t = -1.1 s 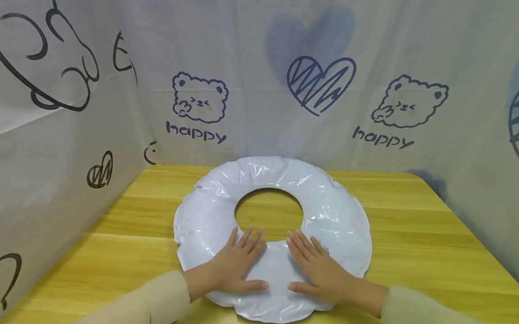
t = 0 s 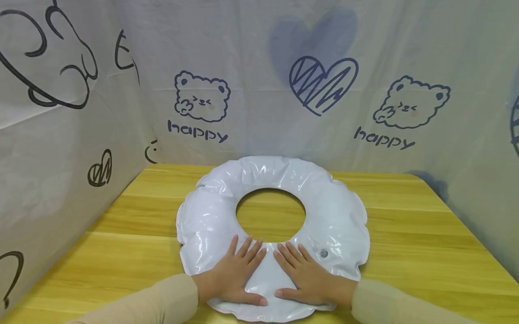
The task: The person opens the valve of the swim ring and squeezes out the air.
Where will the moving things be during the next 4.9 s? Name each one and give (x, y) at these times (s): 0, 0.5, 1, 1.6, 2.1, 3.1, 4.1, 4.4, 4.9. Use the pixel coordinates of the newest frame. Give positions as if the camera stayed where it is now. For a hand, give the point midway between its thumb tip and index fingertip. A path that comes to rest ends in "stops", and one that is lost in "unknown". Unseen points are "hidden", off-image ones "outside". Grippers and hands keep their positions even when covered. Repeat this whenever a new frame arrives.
white inflatable swim ring: (273, 237) (272, 235) (271, 234) (270, 233) (273, 234) (282, 234) stops
left hand: (264, 267) (256, 256) (243, 244) (241, 236) (240, 231) (244, 230) (247, 232) (249, 239) (257, 250)

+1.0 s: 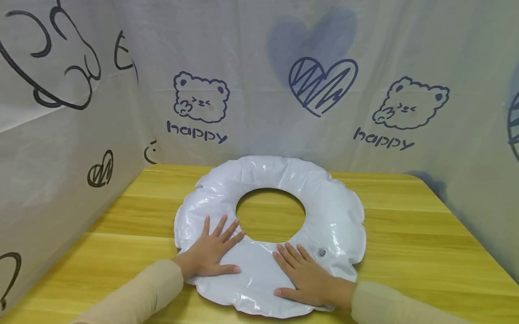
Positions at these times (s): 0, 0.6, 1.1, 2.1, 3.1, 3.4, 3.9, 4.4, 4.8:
white inflatable swim ring: (271, 235) (270, 234) (272, 235) (282, 235) (283, 233) (282, 236) stops
left hand: (242, 245) (241, 237) (240, 231) (244, 230) (246, 232) (248, 239) (257, 251) (264, 256) (274, 266)
right hand: (271, 266) (271, 265) (271, 266) (297, 265) (297, 257) (302, 255) (309, 246) (304, 245) (284, 259)

